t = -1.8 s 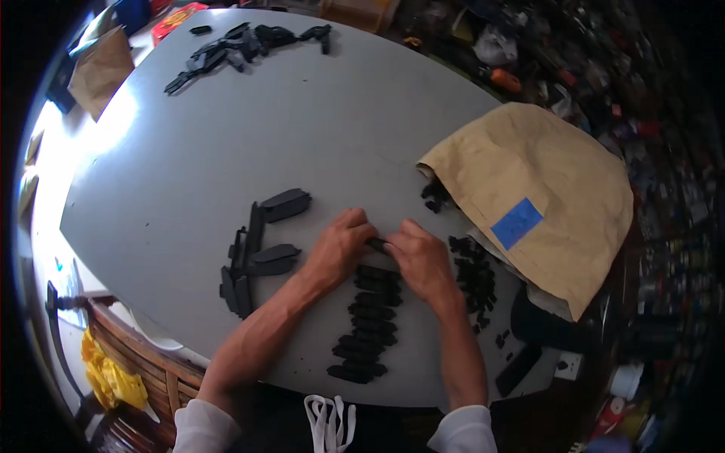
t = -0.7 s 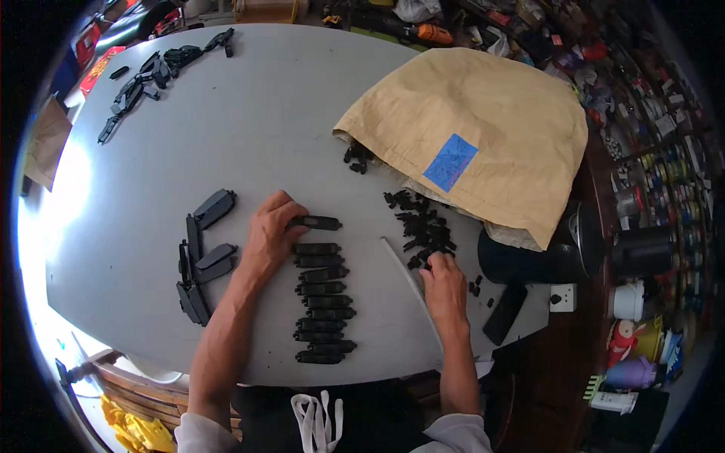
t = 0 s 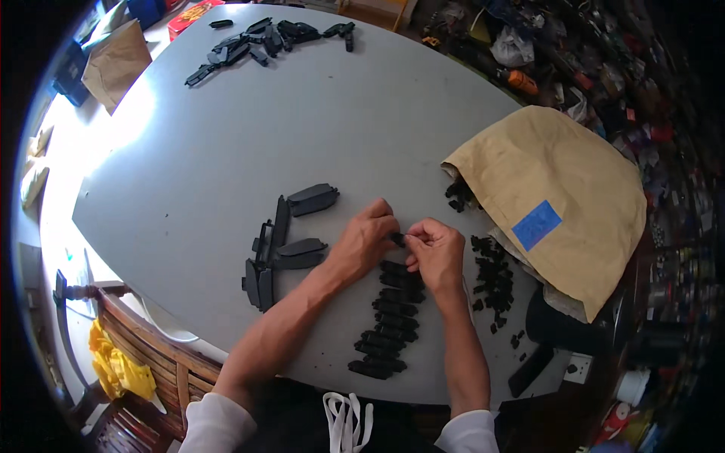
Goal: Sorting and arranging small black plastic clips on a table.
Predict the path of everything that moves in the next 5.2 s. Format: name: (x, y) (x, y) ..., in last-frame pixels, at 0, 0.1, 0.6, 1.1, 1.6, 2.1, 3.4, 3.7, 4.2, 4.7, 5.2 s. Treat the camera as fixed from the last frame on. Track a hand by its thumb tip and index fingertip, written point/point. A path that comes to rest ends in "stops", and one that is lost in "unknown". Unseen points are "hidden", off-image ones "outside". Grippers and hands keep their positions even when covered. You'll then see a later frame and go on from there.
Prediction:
long black plastic housing: (399, 239) (398, 239) (402, 240) (403, 265) stops
long black plastic housing: (301, 247) (301, 247) (301, 247) (341, 235) (381, 224) (405, 238) (391, 234) (394, 235) (387, 234) (403, 240) (406, 240)
small black plastic clip: hidden hidden hidden hidden hidden hidden hidden hidden hidden (480, 288) (470, 267)
left hand: (392, 245)/(394, 231) (392, 245)/(394, 232) (392, 247)/(396, 233) (327, 238)/(325, 223) (368, 220)/(367, 217) (387, 243)/(397, 219) (393, 244)/(390, 229) (393, 245)/(393, 229) (387, 245)/(388, 229) (385, 246)/(388, 228) (388, 250)/(390, 231)
right hand: (404, 236)/(407, 238) (405, 233)/(408, 237) (410, 238)/(426, 233) (408, 259)/(420, 255) (494, 327)/(499, 322) (487, 313)/(487, 306) (400, 224)/(404, 227) (405, 226)/(411, 231) (400, 228)/(410, 226) (477, 289)/(483, 283) (466, 271)/(472, 264)

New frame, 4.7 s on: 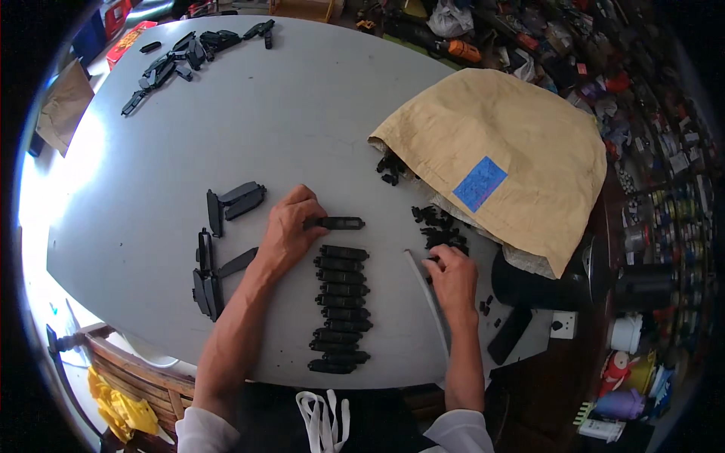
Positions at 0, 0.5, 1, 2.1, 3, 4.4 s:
long black plastic housing: (336, 223) (339, 223) (340, 223) (339, 240) stops
long black plastic housing: (246, 205) (246, 205) (246, 205) hidden (335, 205) (333, 211)
small black plastic clip: (433, 259) (415, 239) (363, 219) hidden hidden hidden
left hand: (322, 234)/(320, 215) (326, 237)/(323, 217) (328, 236)/(326, 217) (270, 207)/(271, 198) (325, 203)/(330, 187) (331, 225)/(334, 206)
right hand: (430, 261)/(434, 254) (412, 244)/(416, 235) (366, 220)/(370, 218) (358, 238)/(364, 234) (423, 240)/(431, 236) (353, 211)/(347, 204)

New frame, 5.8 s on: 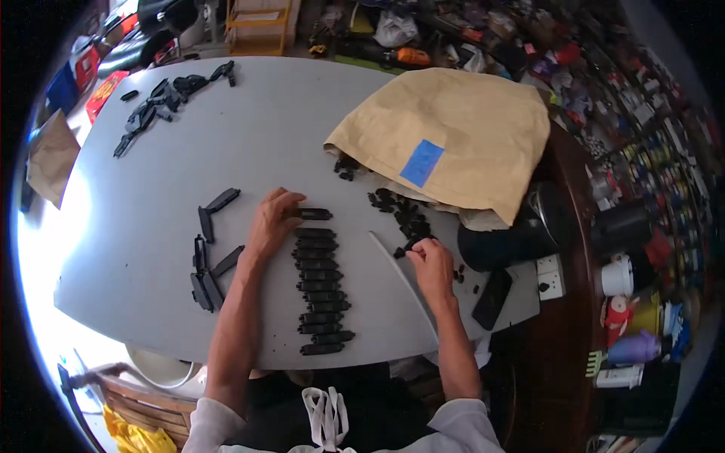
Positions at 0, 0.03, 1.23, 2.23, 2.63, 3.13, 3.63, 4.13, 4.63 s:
long black plastic housing: (309, 214) (311, 214) (308, 216) (311, 221) (316, 226) stops
long black plastic housing: (228, 262) (228, 262) (228, 262) (228, 262) (256, 232) (290, 199) (307, 205) (310, 208) (298, 207)
left hand: (292, 224)/(299, 203) (294, 224)/(299, 202) (306, 226)/(304, 212) (308, 228)/(306, 216) (266, 243)/(257, 224) (283, 204)/(289, 196) (298, 217)/(298, 197) (305, 219)/(305, 202) (303, 216)/(298, 204)
right hand: (409, 253)/(416, 253) (407, 253)/(415, 252) (311, 212)/(320, 214) (319, 215)/(327, 212) (319, 221)/(326, 217) (404, 258)/(410, 253) (404, 244)/(404, 243) (318, 203)/(321, 203) (304, 203)/(306, 201)

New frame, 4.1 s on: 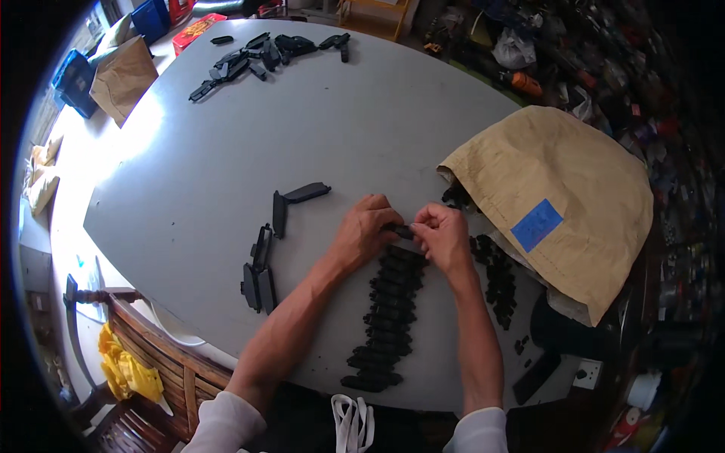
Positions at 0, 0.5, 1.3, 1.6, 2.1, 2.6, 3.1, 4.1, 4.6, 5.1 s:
long black plastic housing: (402, 231) (390, 225) (402, 235) (403, 234) (403, 234) (404, 235) (403, 234) (405, 251) stops
long black plastic housing: (307, 193) (307, 193) (307, 193) (307, 193) (307, 193) (307, 193) (307, 193) (318, 189) (414, 223) (411, 223)
left hand: (391, 238)/(397, 221) (390, 235)/(389, 220) (384, 241)/(388, 223) (386, 242)/(390, 223) (388, 243)/(391, 224) (390, 242)/(393, 225) (392, 242)/(394, 223) (302, 189)/(303, 179) (401, 220)/(409, 201) (395, 229)/(400, 211)
right hand: (412, 227)/(415, 229) (395, 220)/(399, 219) (467, 235)/(464, 227) (467, 242)/(465, 235) (465, 241)/(453, 235) (431, 234)/(429, 228) (424, 231)/(425, 226) (450, 246)/(455, 244) (468, 245)/(472, 238) (435, 222)/(432, 218)

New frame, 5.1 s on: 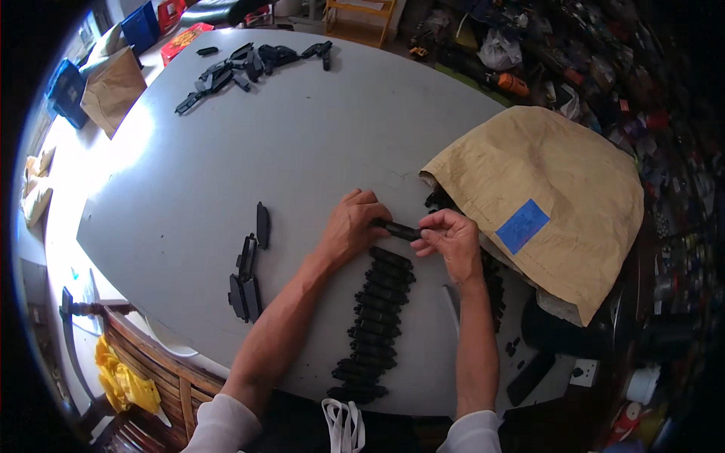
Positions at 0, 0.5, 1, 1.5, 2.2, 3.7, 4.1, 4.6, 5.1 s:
small black plastic clip: hidden hidden hidden hidden hidden hidden (492, 316) (448, 264) (395, 228)
right hand: (423, 228)/(420, 224) (409, 222)/(414, 221) (408, 223)/(413, 220) (415, 226)/(419, 221) (417, 229)/(420, 225) (481, 272)/(483, 268) (491, 322)/(498, 319) (449, 261)/(447, 255) (396, 223)/(398, 226)

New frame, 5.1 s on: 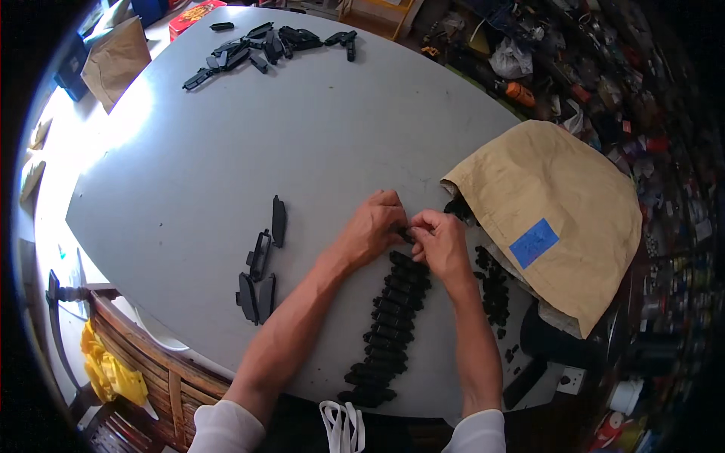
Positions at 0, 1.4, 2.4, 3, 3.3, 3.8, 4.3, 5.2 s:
long black plastic housing: (406, 234) (405, 235) (410, 252) stops
long black plastic housing: (279, 221) (279, 221) hidden (411, 221) (404, 225) (398, 223) (400, 224) (392, 222)
small black plastic clip: hidden hidden (469, 267) (445, 248) (424, 231) (405, 220) hidden hidden
left hand: (398, 242)/(400, 227) (398, 243)/(399, 230) (306, 186)/(305, 184) (402, 218)/(408, 208) (388, 230)/(393, 211) (390, 232)/(395, 214) (391, 233)/(397, 216) (382, 231)/(389, 215)
right hand: (410, 228)/(412, 231) (411, 234)/(425, 230) (466, 271)/(473, 266) (449, 253)/(452, 245) (428, 230)/(428, 226) (408, 218)/(410, 219) (417, 219)/(418, 215) (402, 218)/(400, 218)

